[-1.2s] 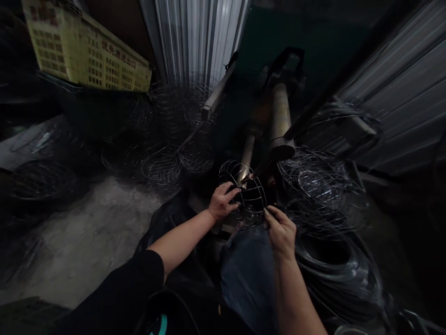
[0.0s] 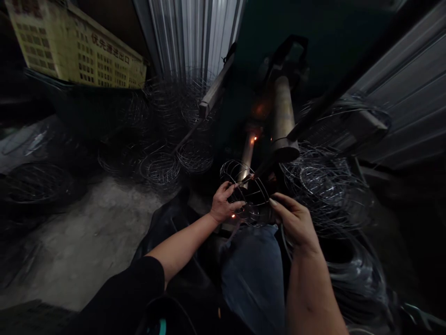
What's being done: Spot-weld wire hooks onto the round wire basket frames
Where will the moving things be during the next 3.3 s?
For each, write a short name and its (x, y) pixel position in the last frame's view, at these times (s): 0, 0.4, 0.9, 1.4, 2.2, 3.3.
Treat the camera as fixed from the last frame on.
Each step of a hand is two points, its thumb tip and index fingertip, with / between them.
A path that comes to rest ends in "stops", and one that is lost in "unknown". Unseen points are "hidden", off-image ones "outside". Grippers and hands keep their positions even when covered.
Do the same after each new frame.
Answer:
left hand: (244, 203)/(237, 185) (244, 200)/(237, 184) (243, 199)/(237, 186) (242, 194)/(235, 184) (240, 192)/(235, 190) (232, 187)/(231, 193)
right hand: (268, 201)/(267, 197) (263, 191)/(263, 190) (270, 205)/(271, 201) (267, 192)/(269, 187) (273, 204)/(274, 200) (272, 192)/(273, 190)

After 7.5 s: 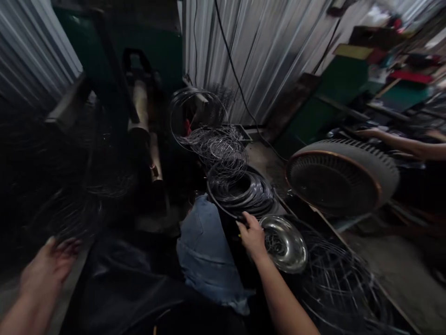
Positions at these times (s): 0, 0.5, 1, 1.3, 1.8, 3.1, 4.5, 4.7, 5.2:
round wire basket frame: hidden (226, 159) (238, 169) (208, 193) (161, 232) (130, 196) (143, 187) (145, 186) (150, 179)
steel bowl of wire hooks: (283, 244) (283, 244) (283, 244) (283, 244) (285, 244) (171, 268) stops
left hand: (62, 241)/(70, 240) (106, 242)/(106, 236) (146, 231)/(138, 220) (171, 230)/(157, 202) (140, 251)/(133, 241) (115, 213)/(103, 207) (143, 208)/(138, 204) (147, 207)/(143, 200) (125, 192)/(125, 196)
right hand: (239, 221)/(239, 212) (232, 166)/(243, 156) (257, 169)/(256, 173) (235, 205)/(234, 211) (276, 257)/(277, 274) (155, 199)/(153, 194) (151, 174)/(155, 171) (150, 173)/(157, 170) (172, 162)/(180, 165)

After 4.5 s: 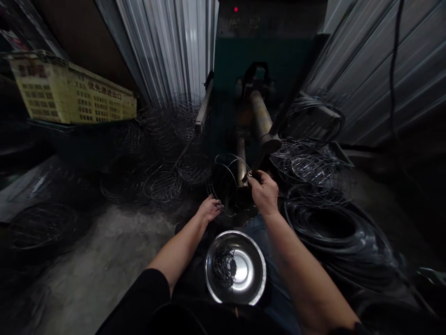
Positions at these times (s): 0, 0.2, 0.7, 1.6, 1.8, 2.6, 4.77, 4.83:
round wire basket frame: (231, 184) (232, 184) (242, 179) (246, 175) (247, 176) (241, 175) (241, 166) (242, 168)
small wire hook: hidden hidden hidden hidden hidden (265, 209) (254, 181) hidden
left hand: (221, 202)/(216, 195) (225, 202)/(221, 194) (218, 184)/(213, 186) (226, 180)/(207, 173) (227, 182)/(210, 174) (226, 178)/(214, 174) (226, 165)/(216, 162) (224, 163)/(213, 159)
right hand: (250, 176)/(250, 174) (250, 175)/(253, 174) (272, 170)/(276, 175) (233, 256)/(224, 245) (232, 258)/(226, 257) (265, 213)/(264, 209) (255, 186)/(254, 185) (254, 192)/(256, 188)

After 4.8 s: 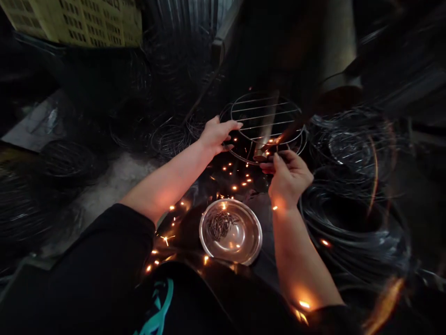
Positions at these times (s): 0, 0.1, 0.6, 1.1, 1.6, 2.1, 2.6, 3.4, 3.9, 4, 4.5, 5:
round wire basket frame: (265, 128) (265, 131) (264, 129) (263, 127) (258, 131) (262, 125) (266, 127) (266, 126) (265, 130) (265, 128) (248, 138) (248, 138)
small wire hook: hidden hidden hidden (237, 221) (268, 149) (268, 150) (270, 151) (270, 148) (270, 151) hidden hidden hidden
right hand: (276, 157)/(275, 157) (273, 165)/(276, 161) (221, 226)/(215, 222) (239, 227)/(236, 225) (272, 152)/(273, 149) (269, 151)/(268, 151) (271, 154)/(270, 155) (272, 152)/(270, 153) (276, 149)/(273, 150) (279, 157)/(281, 153) (219, 228)/(214, 224) (220, 238)/(216, 235)

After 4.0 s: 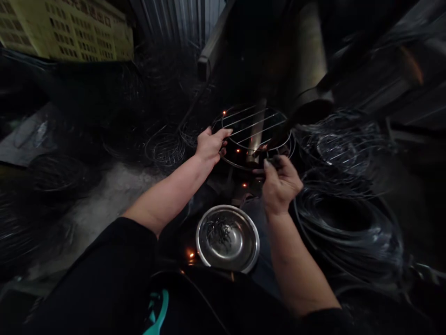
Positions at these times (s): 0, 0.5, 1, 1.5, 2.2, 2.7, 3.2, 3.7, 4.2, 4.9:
round wire basket frame: (254, 137) (238, 147) (238, 148) (237, 146) (237, 146) (238, 145) (238, 145) (237, 145) (248, 143) (253, 138)
small wire hook: hidden hidden hidden (225, 242) (291, 228) (285, 226) (262, 169) (248, 164) (258, 167) (262, 159)
left hand: (234, 131)/(223, 131) (220, 166)/(207, 153) (211, 176)/(200, 158) (207, 202)/(208, 188) (202, 177)/(202, 163) (199, 162)/(195, 150) (209, 129)/(200, 130) (210, 136)/(197, 130) (220, 133)/(208, 126) (225, 126)/(212, 121)
right hand: (268, 165)/(270, 160) (216, 237)/(211, 233) (218, 248)/(214, 245) (223, 248)/(226, 248) (289, 230)/(291, 223) (284, 227)/(287, 223) (264, 178)/(265, 171) (245, 167)/(246, 166) (258, 170)/(261, 171) (263, 162)/(265, 162)

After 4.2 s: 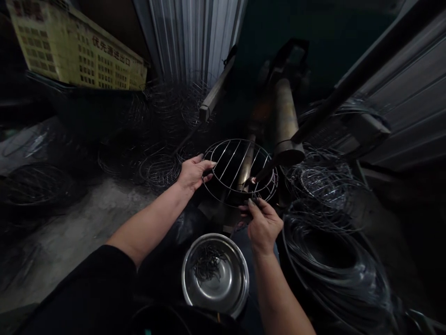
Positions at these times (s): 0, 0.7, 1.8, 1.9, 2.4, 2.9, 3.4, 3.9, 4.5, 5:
round wire basket frame: (240, 172) (245, 168) (244, 170) (243, 170) (241, 167) (247, 167) stops
left hand: (216, 162)/(206, 154) (221, 156)/(210, 149) (220, 159)/(210, 154) (219, 160)/(208, 154) (221, 162)/(212, 158) (225, 161)/(217, 155) (229, 159)/(218, 150) (228, 157)/(216, 150) (226, 159)/(217, 154) (223, 145)/(217, 146)
right hand: (249, 200)/(252, 200) (253, 192)/(256, 191) (257, 200)/(263, 203) (254, 200)/(259, 201) (242, 199)/(241, 196) (250, 191)/(250, 190) (253, 193)/(252, 192) (252, 189)/(252, 188) (253, 190)/(254, 189) (257, 195)/(258, 193)

